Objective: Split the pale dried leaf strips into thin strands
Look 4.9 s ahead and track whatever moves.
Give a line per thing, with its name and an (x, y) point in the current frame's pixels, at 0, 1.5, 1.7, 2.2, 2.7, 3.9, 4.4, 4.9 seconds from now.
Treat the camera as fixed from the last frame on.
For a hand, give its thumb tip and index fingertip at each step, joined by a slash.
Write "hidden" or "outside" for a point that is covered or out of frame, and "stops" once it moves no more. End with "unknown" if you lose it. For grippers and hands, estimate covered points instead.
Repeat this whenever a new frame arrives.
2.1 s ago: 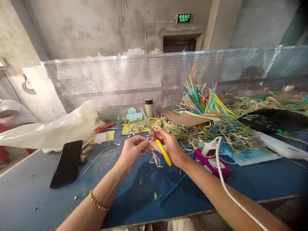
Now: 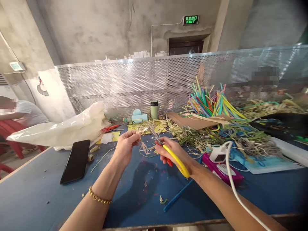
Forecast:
scissors with yellow and red handles: (166, 149) (162, 153) (163, 153) (162, 153) (168, 141) (159, 146) (166, 140) (168, 141)
small bunch of pale dried leaf strips: (143, 143) (139, 145) (138, 145) (139, 145) (150, 156) (157, 152) (158, 153) (152, 147)
left hand: (142, 134)/(140, 137) (140, 136)/(139, 139) (139, 136)/(139, 139) (141, 135)/(139, 138) (160, 150)/(156, 138) (161, 153)/(159, 155) (163, 153)/(161, 155) (156, 146)/(151, 151)
right hand: (153, 148)/(156, 145) (150, 154)/(156, 153) (150, 152)/(156, 152) (150, 153)/(157, 154) (160, 145)/(161, 135) (157, 149)/(154, 140) (158, 147)/(156, 138) (159, 144)/(160, 140)

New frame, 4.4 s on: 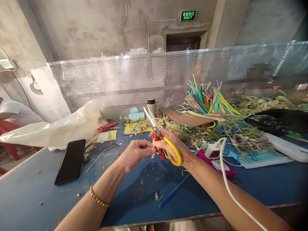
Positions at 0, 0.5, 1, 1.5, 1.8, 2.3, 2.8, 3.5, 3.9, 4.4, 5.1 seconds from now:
scissors with yellow and red handles: (161, 137) (164, 138) (162, 151) (162, 149) (164, 145) (164, 152) (166, 158) stops
small bunch of pale dried leaf strips: (154, 151) (147, 145) (140, 144) (139, 140) (141, 134) (143, 137) (149, 141) (152, 143) (148, 141) (148, 143) (143, 145)
left hand: (159, 151)/(156, 152) (152, 144)/(147, 149) (145, 142)/(142, 143) (145, 138)/(140, 141) (143, 136)/(142, 135) (145, 136)/(144, 132) (152, 143)/(148, 143) (155, 143)/(152, 144) (151, 140)/(148, 143) (147, 139)/(147, 142) (148, 140)/(144, 146)
right hand: (154, 145)/(152, 136) (154, 141)/(156, 137) (152, 155)/(154, 149) (151, 151)/(156, 150) (158, 147)/(162, 143) (164, 152)/(164, 148) (156, 139)/(152, 132) (151, 139)/(153, 141) (149, 141)/(151, 147) (149, 142)/(151, 150) (145, 150)/(148, 154)

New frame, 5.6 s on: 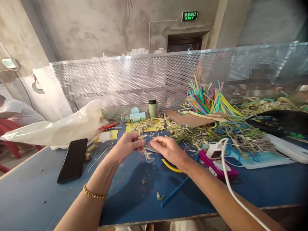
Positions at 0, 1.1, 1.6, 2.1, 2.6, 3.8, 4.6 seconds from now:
small bunch of pale dried leaf strips: (145, 149) (150, 142) (152, 144) (149, 140) (153, 141) stops
left hand: (148, 141)/(143, 146) (151, 142)/(150, 142) (153, 143)/(152, 145) (150, 139)/(149, 140) (154, 142)/(153, 142) (155, 143)/(152, 140) (154, 143)/(152, 146)
right hand: (149, 144)/(150, 149) (152, 145)/(152, 148) (157, 144)/(156, 146) (157, 134)/(157, 145) (155, 143)/(154, 145) (155, 144)/(156, 147) (154, 145)/(155, 150)

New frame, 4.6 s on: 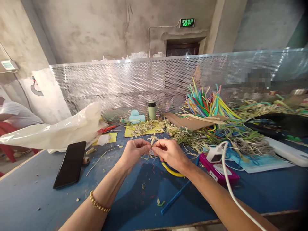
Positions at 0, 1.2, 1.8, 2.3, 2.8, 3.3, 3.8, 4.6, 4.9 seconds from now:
left hand: (154, 146)/(151, 149) (155, 145)/(152, 147) (154, 142)/(152, 144) (150, 143)/(149, 144) (150, 142)/(149, 146) (148, 140)/(146, 144) (149, 140)/(147, 146) (156, 149)/(154, 146) (153, 149)/(152, 148)
right hand: (153, 148)/(155, 154) (154, 142)/(153, 144) (154, 147)/(154, 150) (150, 149)/(153, 156) (149, 149)/(152, 154) (151, 143)/(152, 152) (149, 145)/(152, 156) (153, 146)/(150, 148) (153, 148)/(152, 149)

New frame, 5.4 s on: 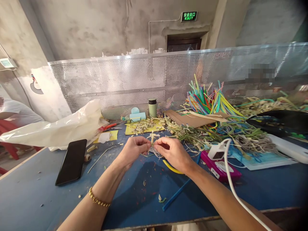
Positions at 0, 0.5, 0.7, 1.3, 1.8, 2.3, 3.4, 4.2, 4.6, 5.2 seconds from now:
small bunch of pale dried leaf strips: (153, 144) (152, 143) (153, 142) (153, 143) (152, 142) (150, 144) (157, 152) (153, 154) (154, 152) (153, 149)
left hand: (154, 146)/(152, 148) (156, 144)/(151, 150) (156, 145)/(151, 151) (155, 144)/(152, 150) (156, 141)/(151, 148) (146, 136)/(143, 142) (153, 142)/(152, 144) (151, 142)/(151, 142) (152, 141)/(152, 141) (149, 138)/(152, 134)
right hand: (155, 145)/(154, 148) (153, 144)/(154, 148) (154, 145)/(155, 150) (155, 145)/(156, 149) (154, 144)/(155, 148) (157, 146)/(160, 151) (152, 145)/(157, 147) (150, 146)/(154, 149) (152, 143)/(156, 146) (152, 142)/(156, 144)

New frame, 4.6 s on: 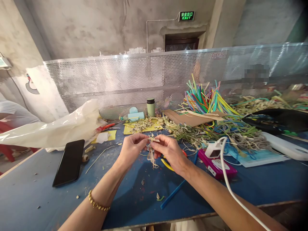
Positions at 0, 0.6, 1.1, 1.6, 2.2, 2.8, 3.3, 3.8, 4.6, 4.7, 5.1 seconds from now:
small bunch of pale dried leaf strips: (152, 151) (151, 148) (148, 150) (151, 148) (148, 142) (148, 143) (149, 144) (158, 141) (155, 143) stops
left hand: (149, 140)/(150, 140) (147, 138)/(150, 134) (148, 139)/(149, 142) (155, 144)/(153, 147) (152, 142)/(149, 146) (148, 143)/(146, 148) (150, 146)/(149, 151) (147, 150)/(146, 153) (137, 128)/(134, 129) (138, 125)/(136, 127) (139, 126)/(136, 128)
right hand: (150, 143)/(153, 145) (150, 141)/(153, 143) (149, 142)/(151, 144) (151, 139)/(153, 142) (150, 144)/(152, 149) (152, 148)/(154, 153) (150, 144)/(151, 143) (161, 133)/(161, 135) (145, 157)/(150, 164) stops

